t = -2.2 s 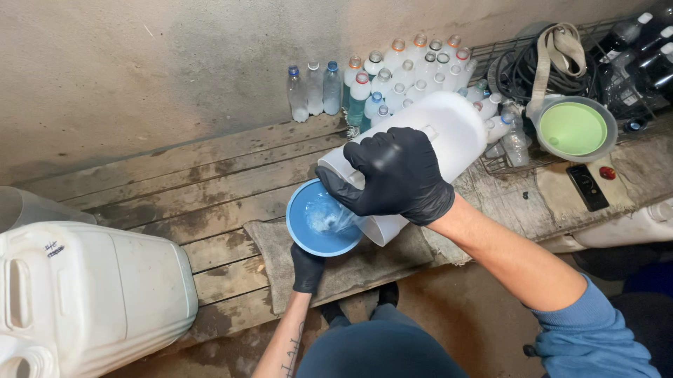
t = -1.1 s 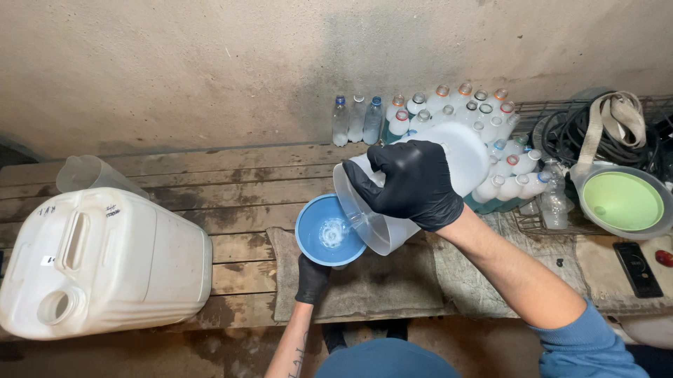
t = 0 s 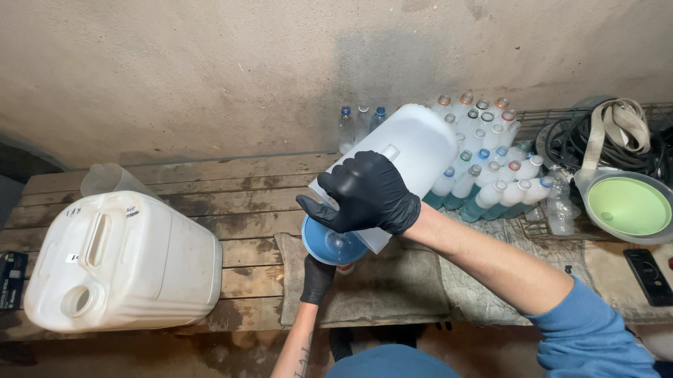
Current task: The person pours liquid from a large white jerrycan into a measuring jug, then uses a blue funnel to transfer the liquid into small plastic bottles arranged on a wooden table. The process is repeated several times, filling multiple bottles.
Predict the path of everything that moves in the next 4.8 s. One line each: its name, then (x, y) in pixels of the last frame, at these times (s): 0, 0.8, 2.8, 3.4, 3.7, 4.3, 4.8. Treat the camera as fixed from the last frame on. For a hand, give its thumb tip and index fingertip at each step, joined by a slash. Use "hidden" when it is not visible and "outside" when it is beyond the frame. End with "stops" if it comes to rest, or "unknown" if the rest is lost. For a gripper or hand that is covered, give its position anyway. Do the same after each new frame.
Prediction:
translucent measuring jug: (400, 163) (435, 239) outside outside outside outside outside
large white jerrycan: (123, 261) (123, 261) (100, 277) outside outside outside outside
small plastic bottle with orange label: (344, 269) (344, 269) (338, 256) stops
left hand: (337, 254)/(334, 253) (341, 261)/(335, 248) (91, 208)/(116, 216) outside outside outside outside
right hand: (305, 198)/(340, 194) (501, 224)/(486, 225) outside outside outside outside outside

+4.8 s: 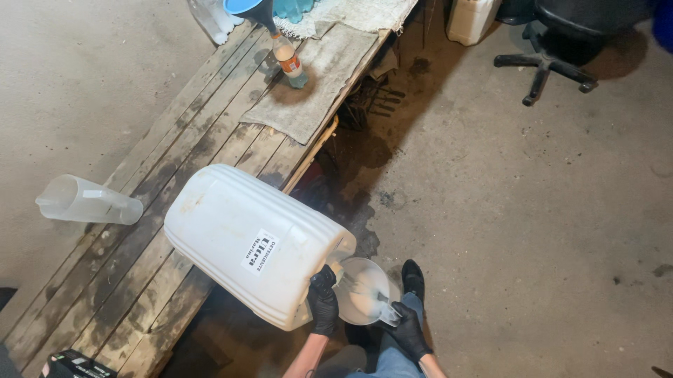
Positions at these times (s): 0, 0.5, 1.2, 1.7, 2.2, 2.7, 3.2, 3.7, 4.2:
translucent measuring jug: (365, 291) (370, 307) (364, 290) (366, 289) (364, 288) (348, 275) (354, 176) (351, 52) outside
large white jerrycan: (258, 245) (262, 247) (263, 248) (263, 248) (263, 244) (232, 210) (150, 172) (131, 159) (112, 99)
left hand: (317, 278)/(327, 267) (324, 282)/(333, 271) (327, 283)/(335, 275) (329, 283)/(335, 275) (318, 278)/(326, 269) (212, 227)/(235, 248) (81, 160)/(119, 169) (69, 160)/(89, 165) (126, 130)/(97, 136)
right hand: (374, 321)/(383, 312) (377, 337)/(389, 330) (368, 319)/(378, 309) (370, 316)/(376, 310) (369, 316)/(379, 309) (386, 280)/(412, 265) (379, 200)/(382, 177) (398, 50)/(395, 54) outside

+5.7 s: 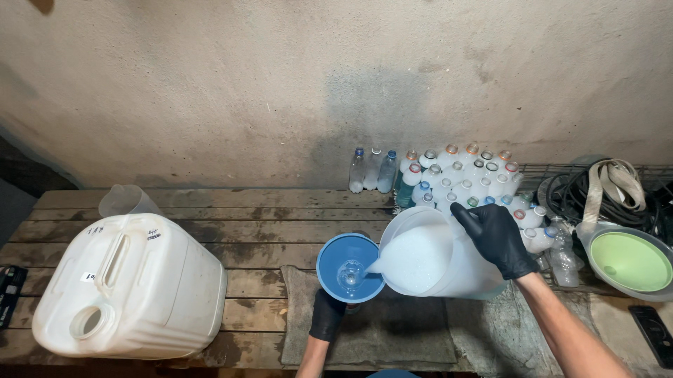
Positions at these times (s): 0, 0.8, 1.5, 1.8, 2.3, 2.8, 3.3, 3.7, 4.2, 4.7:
translucent measuring jug: (436, 253) (438, 252) (438, 252) (437, 251) (440, 250) (441, 249) (441, 248) (441, 247) (440, 249) (442, 268)
right hand: (456, 209)/(477, 240) (458, 202)/(480, 236) (453, 201)/(489, 230) (453, 201)/(488, 229) (454, 200)/(491, 227) (458, 201)/(482, 236) (456, 200)/(481, 236) (454, 200)/(491, 226) (455, 202)/(491, 228) (516, 247)/(498, 246)

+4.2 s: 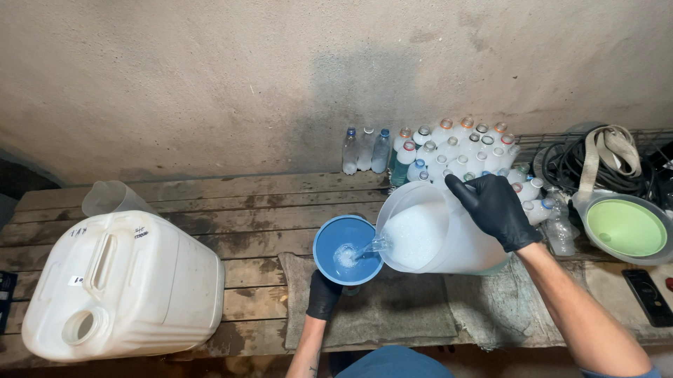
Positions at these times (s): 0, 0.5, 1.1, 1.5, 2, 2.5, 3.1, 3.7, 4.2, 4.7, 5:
translucent measuring jug: (435, 229) (438, 246) (422, 284) stops
blue funnel: (348, 251) (348, 251) (348, 251) (348, 251) (371, 258) (456, 270) (462, 314) hidden hidden (442, 296) (421, 260)
small plastic bottle with orange label: hidden hidden hidden hidden hidden (386, 252) (465, 229) (478, 220) (464, 212) stops
small clear bottle with dark blue neck ring: (350, 151) (350, 151) (350, 151) (350, 151) (350, 151) (350, 151) (350, 151) (350, 151) (346, 150) (349, 189) (356, 242)
left hand: (347, 276)/(342, 266) (343, 275)/(340, 266) (346, 274)/(338, 259) (338, 282)/(340, 277) (352, 286)/(358, 274) (384, 251)/(389, 238) (461, 222)/(469, 219) (479, 215)/(480, 196) (353, 145)/(345, 124) (352, 191)/(347, 183) (369, 247)/(358, 229)
right hand: (449, 179)/(487, 204) (511, 220)/(494, 221) (477, 274)/(452, 281) (396, 245)/(397, 242) (408, 251)/(399, 243) (491, 281)/(483, 275) (490, 330)/(483, 322) unknown

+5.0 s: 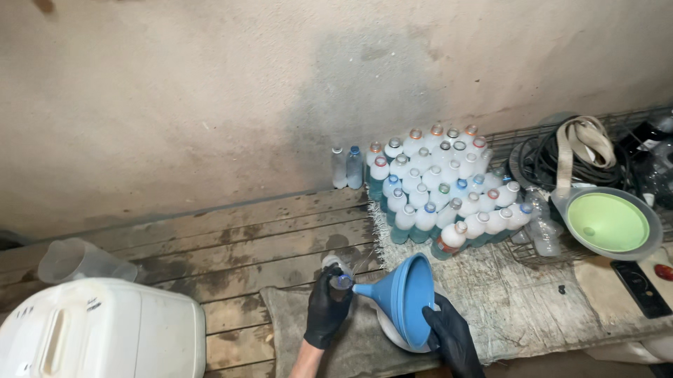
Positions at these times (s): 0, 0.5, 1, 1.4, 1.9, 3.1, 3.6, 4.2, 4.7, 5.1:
translucent measuring jug: (405, 320) (405, 320) (407, 303) (418, 298) (424, 292) (416, 269) (421, 264) stops
blue funnel: (405, 298) (346, 293) (318, 283) (331, 293) stops
left hand: (351, 287)/(336, 268) (348, 316)/(335, 295) (353, 346)/(342, 327) (349, 348)/(340, 331) (338, 315)/(333, 302) (338, 316)/(333, 304) (337, 314)/(333, 301) (337, 312)/(328, 295) stops
right hand: (427, 307)/(420, 296) (400, 295)/(388, 277) (453, 300)/(448, 307) (478, 273)/(474, 294) (476, 221)/(464, 255) (433, 189)/(467, 236) (434, 185)/(465, 233) (430, 186)/(466, 234) (427, 186)/(465, 234) (432, 188)/(450, 238)

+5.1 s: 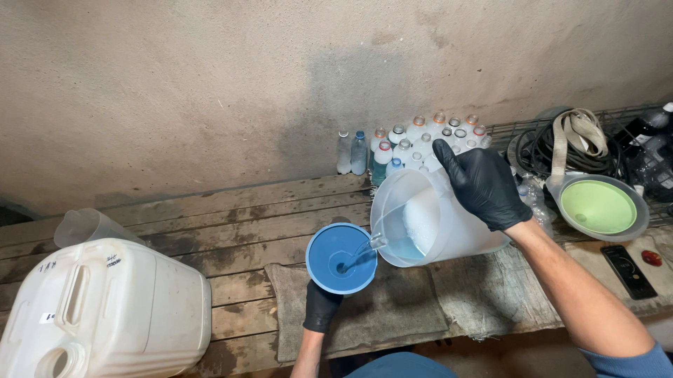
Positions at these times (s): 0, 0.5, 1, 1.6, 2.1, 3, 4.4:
translucent measuring jug: (432, 217) (433, 216) (433, 215) (432, 214) (432, 214) (431, 214) (422, 243)
left hand: (344, 277)/(335, 265) (342, 276)/(336, 269) (342, 274)/(336, 266) (335, 284)/(330, 274) (333, 285)/(328, 273) (334, 287)/(329, 273) (328, 282)/(325, 263)
right hand: (442, 146)/(457, 192) (441, 143)/(459, 192) (437, 142)/(455, 191) (434, 140)/(453, 189) (430, 145)/(452, 189) (427, 143)/(447, 190) (486, 206)/(471, 214)

